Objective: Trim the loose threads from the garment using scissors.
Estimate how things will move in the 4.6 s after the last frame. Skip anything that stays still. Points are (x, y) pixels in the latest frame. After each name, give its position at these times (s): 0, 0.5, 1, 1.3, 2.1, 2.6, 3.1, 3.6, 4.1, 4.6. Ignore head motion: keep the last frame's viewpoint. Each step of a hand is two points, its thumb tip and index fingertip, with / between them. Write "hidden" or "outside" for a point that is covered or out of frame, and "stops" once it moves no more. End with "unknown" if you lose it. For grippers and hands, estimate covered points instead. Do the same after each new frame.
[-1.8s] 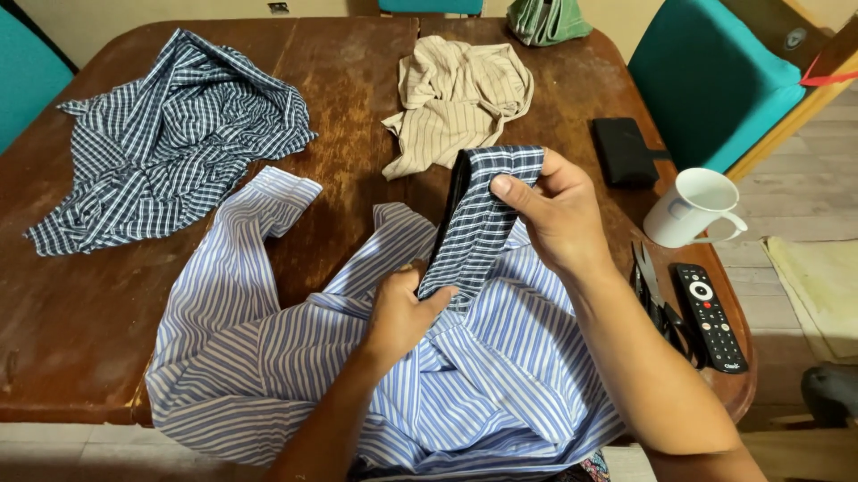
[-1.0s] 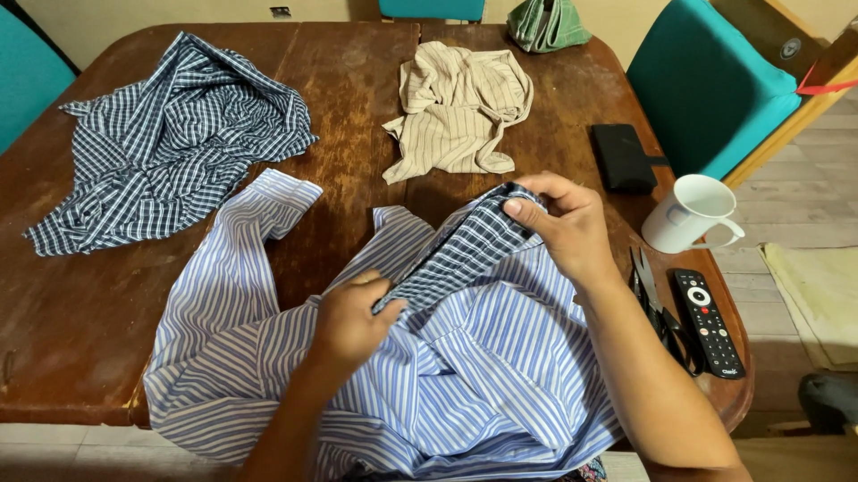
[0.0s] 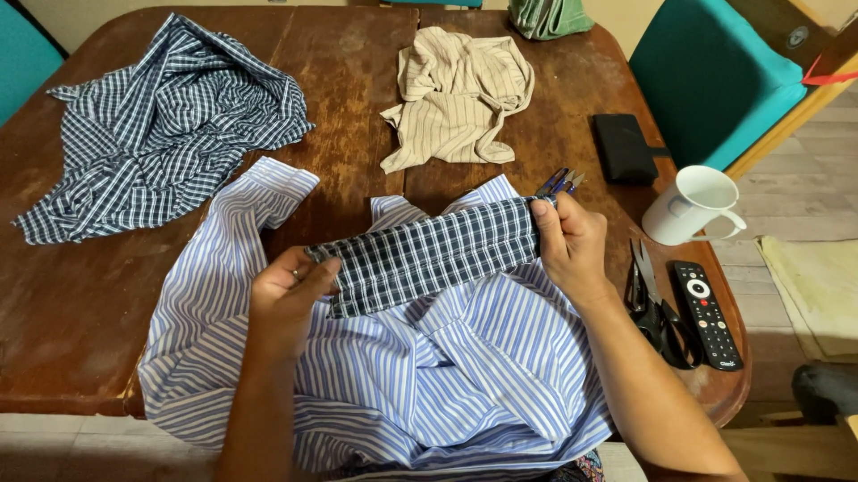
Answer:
dark plaid fabric strip: (432, 257) (430, 258) (433, 260) (439, 266) (177, 94) (234, 131) stops
blue and white striped shirt: (402, 345) (402, 345) (402, 345) (402, 345) (402, 345) (402, 345) (399, 292) (395, 264) (398, 269) (389, 270)
left hand: (335, 263)/(329, 264) (320, 249)/(325, 268) (322, 260)/(335, 270) (317, 257)/(335, 269) (120, 151)/(130, 159) (323, 403)/(307, 346) (362, 311)/(349, 275) (363, 276)/(349, 251) (373, 324)/(368, 307) (401, 370)/(399, 372)
right hand: (541, 202)/(544, 235) (536, 219)/(542, 249) (549, 210)/(545, 245) (555, 209)/(551, 242) (544, 285)/(525, 279) (591, 363)/(576, 341) (512, 363)/(521, 306) (523, 318)/(537, 278) (526, 386)/(541, 354) (564, 341)/(555, 338)

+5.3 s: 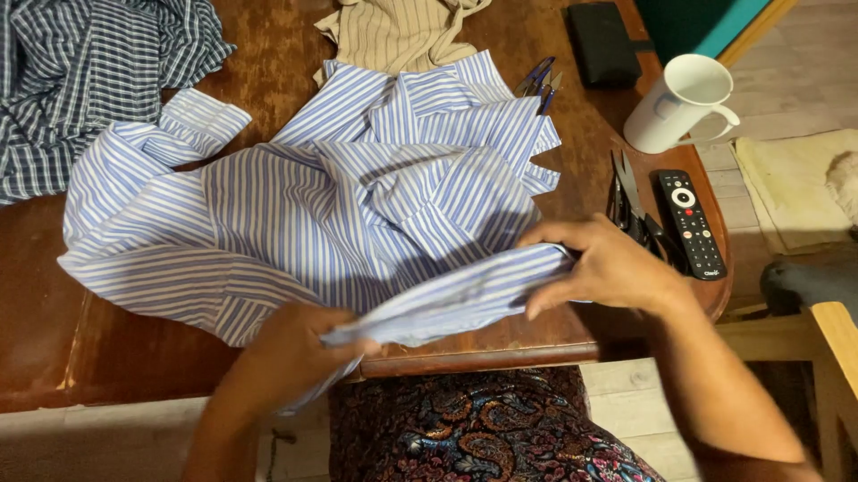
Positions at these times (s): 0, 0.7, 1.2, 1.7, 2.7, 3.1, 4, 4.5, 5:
blue and white striped shirt: (335, 228) (356, 228) (353, 216) (353, 215) (357, 215) (341, 204) (287, 164) (253, 154) (326, 216)
left hand: (374, 349)/(378, 343) (333, 283)/(334, 225) (312, 248)/(309, 204) (319, 237)/(321, 207) (337, 244)/(334, 220) (313, 208)/(269, 154) outside unknown
right hand: (533, 317)/(517, 266) (561, 135)/(566, 122) (544, 101)/(554, 95) (538, 99)/(552, 97) (531, 109)/(550, 106) (514, 95)/(534, 92) (466, 256)/(454, 178) (533, 211)/(517, 225) (449, 170)/(444, 186)

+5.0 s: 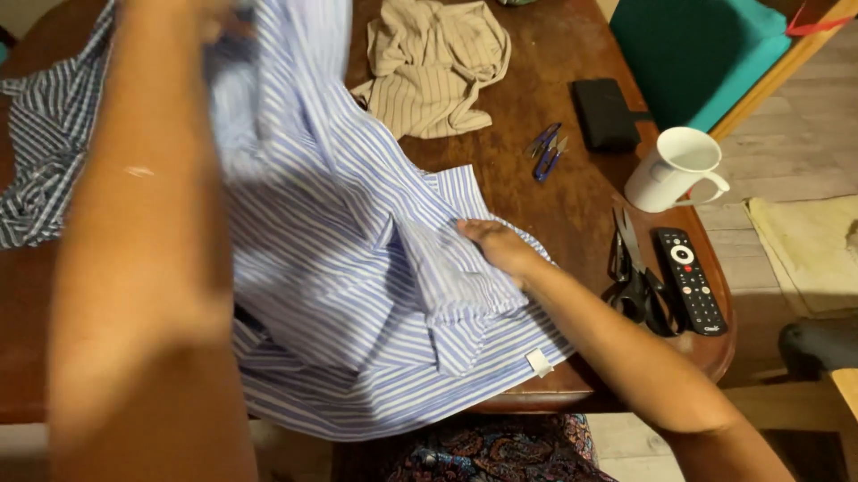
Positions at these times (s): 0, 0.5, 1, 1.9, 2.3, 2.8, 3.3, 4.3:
blue and white striped shirt: (349, 254) (334, 259) (353, 242) (342, 237) (341, 240) (333, 261) stops
left hand: outside (352, 410)/(373, 352) (219, 308)/(221, 294) (400, 356)/(407, 341) (337, 386)/(345, 375) (363, 423)/(355, 411) (424, 415)/(423, 415) (410, 410)/(414, 411)
right hand: (461, 218)/(456, 233) (419, 294)/(437, 248) (619, 185)/(615, 187) (558, 285)/(548, 265) (509, 294)/(510, 248) (503, 298)/(509, 259) stops

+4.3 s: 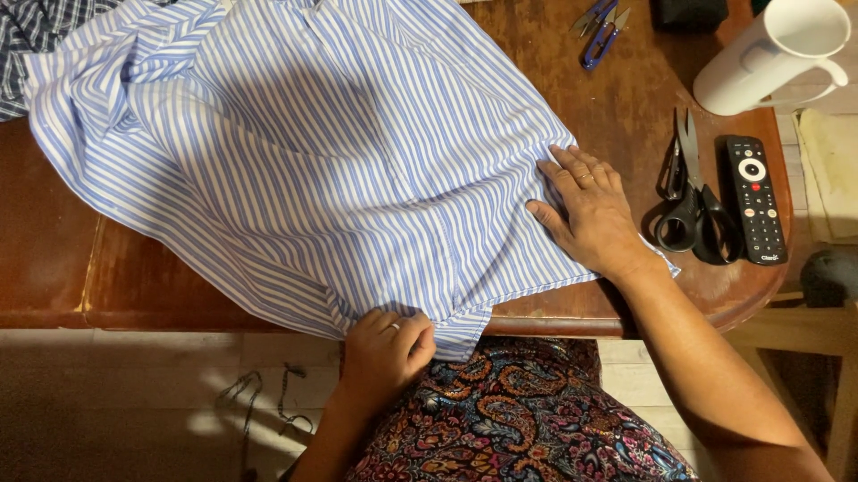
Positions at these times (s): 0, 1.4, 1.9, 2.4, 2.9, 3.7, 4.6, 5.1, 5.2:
blue and white striped shirt: (328, 158) (333, 138) (326, 145) (327, 138) (330, 135) (331, 155) (333, 151) stops
blue thread snips: (605, 39) (605, 39) (605, 39) (603, 60) (615, 138) (529, 259) stops
left hand: (421, 327)/(425, 329) (445, 328)/(434, 313) (442, 328)/(430, 317) (442, 322)/(431, 313) (434, 308)/(441, 312) (436, 292)/(449, 283) stops
right hand: (534, 209)/(543, 162) (558, 150)/(565, 131) (578, 87)/(589, 51) (617, 101)/(629, 36) (613, 174)/(596, 146) (487, 275)/(501, 257) stops

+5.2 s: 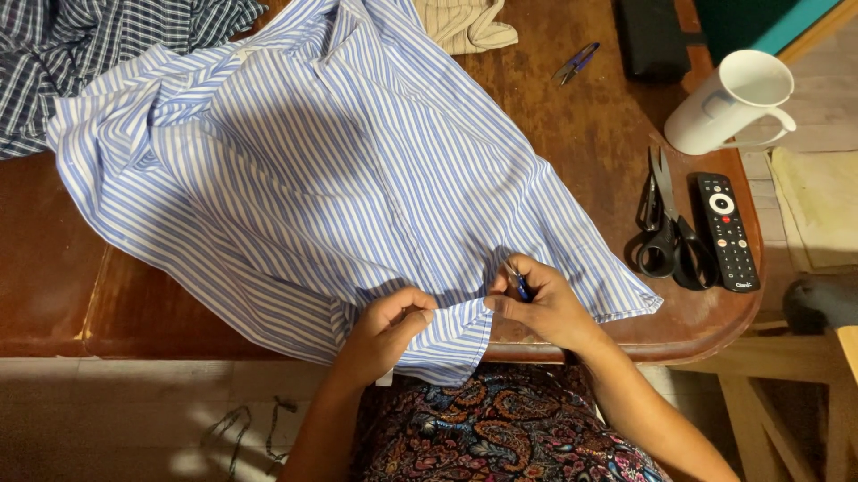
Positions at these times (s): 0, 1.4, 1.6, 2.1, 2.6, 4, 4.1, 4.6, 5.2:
blue thread snips: (519, 283) (503, 310) (477, 302) (492, 314) stops
left hand: (430, 315)/(440, 312) (450, 317)/(455, 309) (446, 317)/(454, 308) (453, 312)/(463, 304) (445, 314)/(462, 303) (447, 313)/(464, 298) stops
right hand: (480, 305)/(492, 289) (489, 330)/(481, 320) (470, 309)/(474, 321) (479, 324)/(497, 346) (473, 320)/(499, 336) stops

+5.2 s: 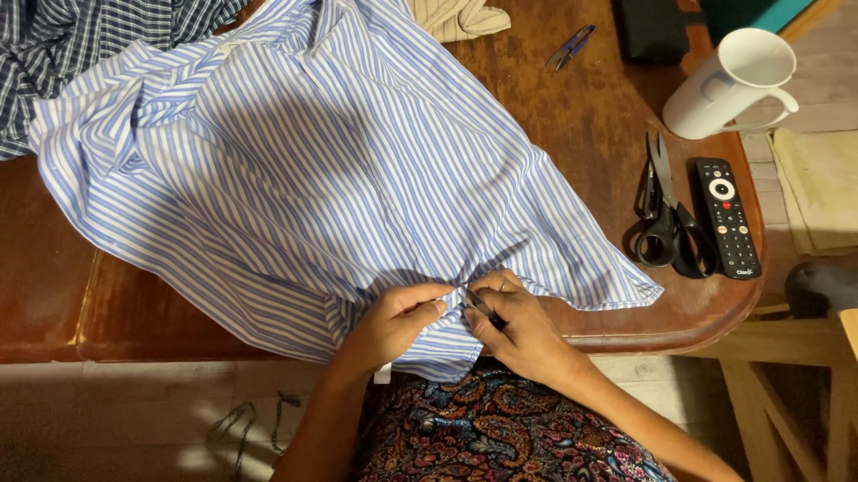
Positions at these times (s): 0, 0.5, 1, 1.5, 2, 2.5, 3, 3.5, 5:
blue thread snips: (483, 307) (477, 294) (451, 329) (438, 344) (438, 344) (437, 344) (436, 343) (435, 343) (450, 333)
left hand: (441, 305)/(457, 290) (443, 316)/(454, 290) (411, 324)/(417, 314) (401, 342)/(413, 324) (400, 340)/(412, 325) (400, 340)/(413, 325) (400, 340)/(412, 325) (401, 341)/(412, 332) (408, 337)/(427, 339)
right hand: (466, 314)/(489, 331) (467, 294)/(486, 318) (440, 340)/(442, 341) (421, 356)/(435, 357) (419, 355)/(435, 358) (419, 357)/(430, 357) (419, 355)/(425, 349) (417, 355)/(425, 351) (430, 342)/(441, 347)

